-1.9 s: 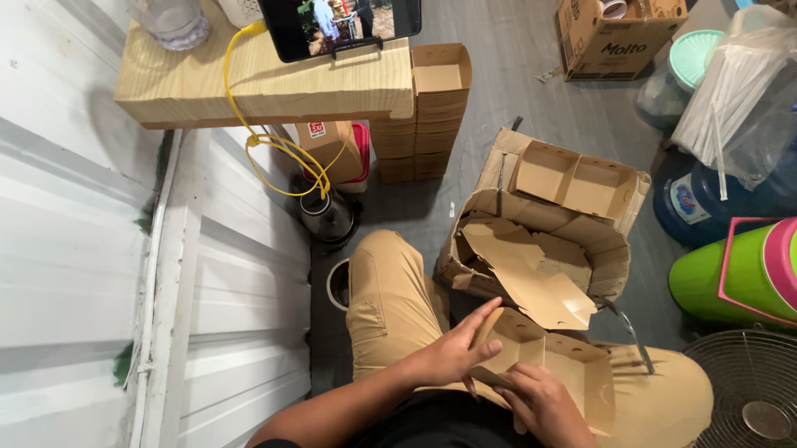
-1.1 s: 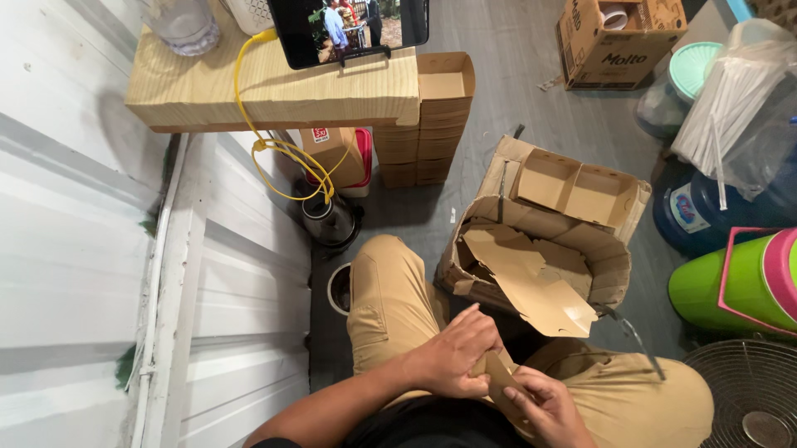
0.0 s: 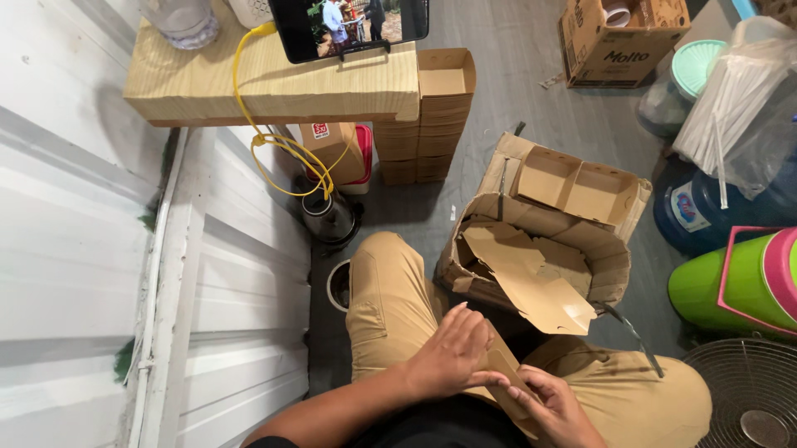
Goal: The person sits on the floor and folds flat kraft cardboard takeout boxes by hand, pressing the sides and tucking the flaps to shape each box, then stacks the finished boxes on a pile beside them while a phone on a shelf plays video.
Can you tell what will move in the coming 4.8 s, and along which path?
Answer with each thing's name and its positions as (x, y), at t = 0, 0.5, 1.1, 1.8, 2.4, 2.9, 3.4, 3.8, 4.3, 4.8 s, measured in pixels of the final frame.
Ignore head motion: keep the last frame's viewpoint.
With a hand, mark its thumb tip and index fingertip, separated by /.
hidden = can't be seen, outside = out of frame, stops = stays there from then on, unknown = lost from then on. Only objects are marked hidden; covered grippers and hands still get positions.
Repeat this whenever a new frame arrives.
kraft clamshell takeout box: (507, 376) (504, 380) (505, 390) (529, 393) (535, 334) (546, 319) (554, 325) (549, 324) (529, 333) (527, 338)
left hand: (506, 385)/(484, 337) (495, 388)/(490, 352) (491, 407)/(497, 366) (499, 385)/(496, 378) (521, 367)/(517, 343) (513, 351)/(509, 340) (514, 349)/(503, 345) (515, 353)/(505, 344) (510, 366)/(510, 300) (513, 379)/(518, 306)
right hand: (512, 394)/(504, 388) (514, 393)/(504, 386) (511, 398)/(503, 392) (501, 397)/(492, 393) (542, 367)/(538, 352) (540, 351)/(539, 337) (545, 359)/(550, 336) (542, 355)/(545, 329) (536, 361)/(536, 337) (535, 372)/(532, 347)

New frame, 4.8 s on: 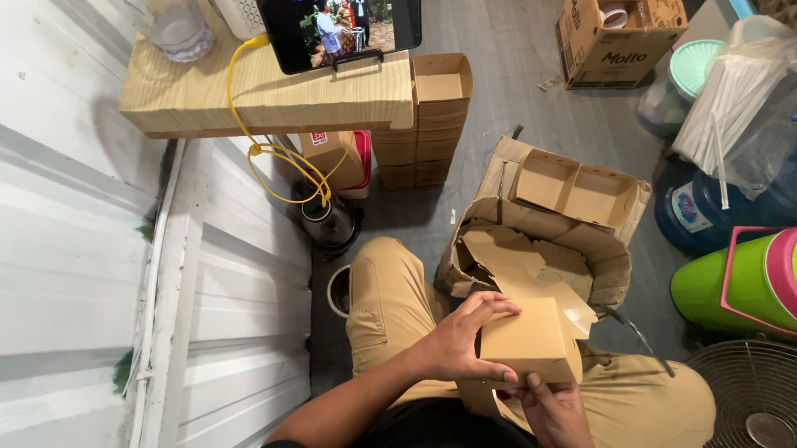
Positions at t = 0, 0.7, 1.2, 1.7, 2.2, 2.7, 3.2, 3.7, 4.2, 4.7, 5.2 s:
kraft clamshell takeout box: (528, 342) (535, 345) (536, 347) (534, 347) (482, 317) (550, 280) (553, 240) (562, 214) (565, 208) hidden hidden
short stack of nested kraft boxes: (574, 189) (574, 189) (574, 189) (574, 189) (574, 189) (574, 189) (574, 189) (574, 189) (577, 196) (614, 176) (595, 221)
left hand: (514, 384)/(519, 310) (509, 386)/(515, 317) (514, 390)/(514, 322) (509, 406)/(522, 314) (420, 297)/(457, 286) (470, 313)/(474, 271) (501, 226)/(495, 199) (498, 216)/(495, 209) (531, 173)/(513, 153) (530, 186)/(518, 155) (514, 193)/(488, 158)
right hand: (537, 376)/(534, 350) (544, 381)/(545, 351) (546, 387)/(547, 354) (531, 390)/(530, 363) (546, 367)/(571, 334) (546, 347)/(562, 328) (629, 252)/(627, 243) (627, 210)/(626, 197) (606, 209)/(645, 172) (672, 240)/(692, 205) (667, 278)/(694, 262)

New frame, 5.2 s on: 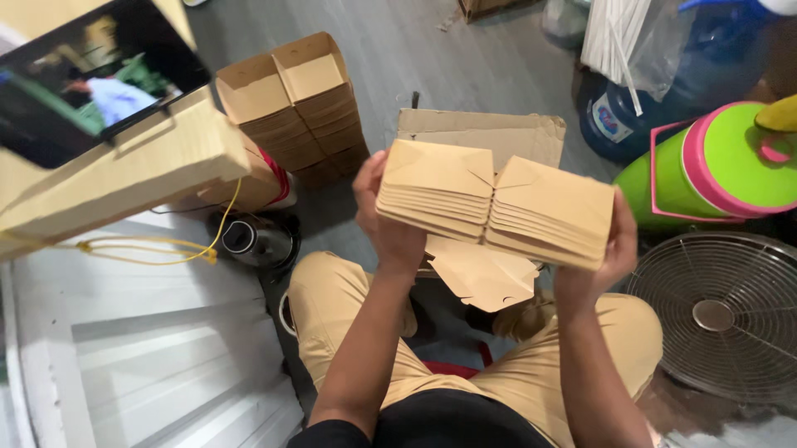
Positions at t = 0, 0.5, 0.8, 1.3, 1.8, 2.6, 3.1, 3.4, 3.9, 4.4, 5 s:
short stack of nested kraft boxes: (494, 203) (470, 326) (503, 284) (511, 289) (524, 289) (531, 268) (515, 263) (478, 163) (486, 147) stops
foldable kraft box blank: (483, 271) (483, 271) (483, 271) (483, 271) (483, 271) (483, 271) (483, 271) (483, 271) (481, 264) (490, 256) (495, 291)
left hand: (423, 175)/(384, 147) (466, 260)/(456, 223) (482, 324)/(481, 298) (513, 355)/(507, 348) (518, 375)/(520, 356) (533, 371)/(525, 341) (500, 332)/(492, 317) (459, 205)/(465, 201) (462, 177)/(472, 165) (419, 265)/(398, 226) (522, 355)/(510, 268)
right hand: (590, 217)/(613, 191) (520, 308)/(489, 274) (538, 301)/(521, 273) (562, 315)/(527, 288) (555, 327)/(519, 303) (561, 316)/(525, 297) (552, 304)/(521, 271) (555, 274)/(569, 258) (485, 336)/(476, 318) (585, 297)/(581, 294) (535, 296)/(517, 279)

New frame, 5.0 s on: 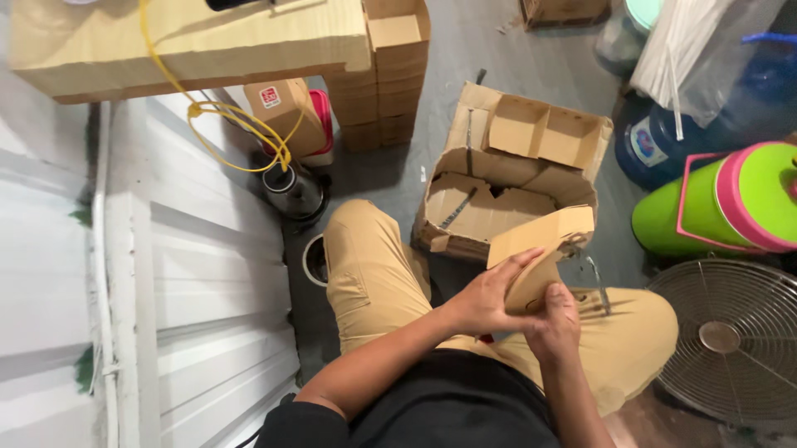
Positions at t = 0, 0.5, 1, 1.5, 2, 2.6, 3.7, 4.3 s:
foldable kraft box blank: (536, 255) (548, 246) (593, 269) (638, 291) (611, 283) (597, 319) (603, 372) (524, 370)
flat kraft box blank: hidden hidden (519, 264) (516, 238) (492, 213) stops
left hand: (541, 330)/(542, 248) (530, 315)/(527, 238) (509, 302)/(508, 236) (449, 221)/(438, 205) (429, 192)/(399, 170) (476, 231)/(455, 187) (481, 318)/(491, 293) (501, 323)/(493, 305)
right hand: (555, 285)/(538, 268) (537, 289)/(535, 287) (514, 299)/(518, 294) (658, 321)/(665, 333) (727, 367)/(730, 371) (700, 385)/(702, 370) (736, 387)/(723, 359) (595, 377)/(571, 336)

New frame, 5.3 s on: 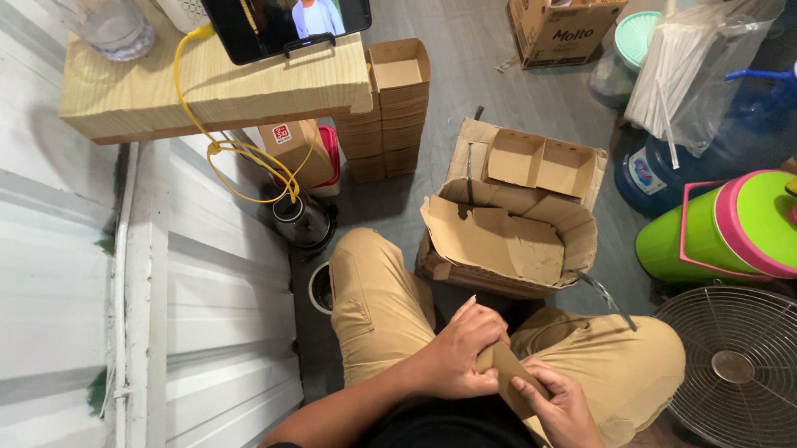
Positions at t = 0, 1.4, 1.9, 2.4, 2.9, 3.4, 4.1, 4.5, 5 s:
foldable kraft box blank: (513, 380) (511, 383) (514, 405) (524, 413) (516, 410) (519, 401) (556, 272) (559, 270) (570, 281)
left hand: (495, 379)/(504, 348) (507, 381)/(494, 348) (507, 375)/(493, 369) (508, 386)/(500, 382) (519, 367)/(505, 354) (515, 373)/(522, 346) (499, 357)/(510, 335) (514, 328)/(500, 317) (509, 323)/(501, 313)
right hand: (514, 384)/(509, 383) (518, 379)/(508, 367) (502, 401)/(498, 397) (517, 399)/(504, 393) (510, 385)/(506, 386) (512, 377)/(529, 396) (569, 329)/(576, 305) (535, 326)/(534, 310) (538, 334)/(541, 311)

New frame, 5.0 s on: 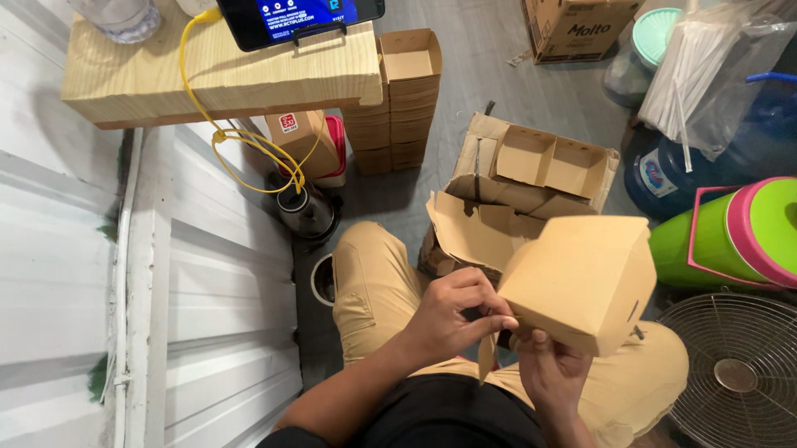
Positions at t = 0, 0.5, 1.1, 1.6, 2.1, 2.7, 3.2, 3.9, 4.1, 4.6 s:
foldable kraft box blank: (575, 284) (539, 271) (525, 249) (517, 258) (517, 265) (528, 266) (552, 278) (545, 284) (544, 291) (532, 314)
left hand: (511, 324)/(504, 313) (475, 275)/(459, 229) (356, 92)/(284, 23) (358, 95)/(297, 22) (484, 287)/(470, 269) (542, 381)/(547, 329) (516, 359)/(527, 247) (517, 351)/(529, 283) (509, 365)/(530, 296) (478, 354)/(520, 356)
right hand: (539, 335)/(544, 312) (539, 314)/(543, 290) (517, 280)/(526, 254) (516, 296)/(526, 268) (514, 301)/(526, 272) (517, 311)/(532, 280) (524, 325)/(542, 290) (532, 334)/(554, 297) (549, 335)/(552, 303) (590, 341)/(550, 330)

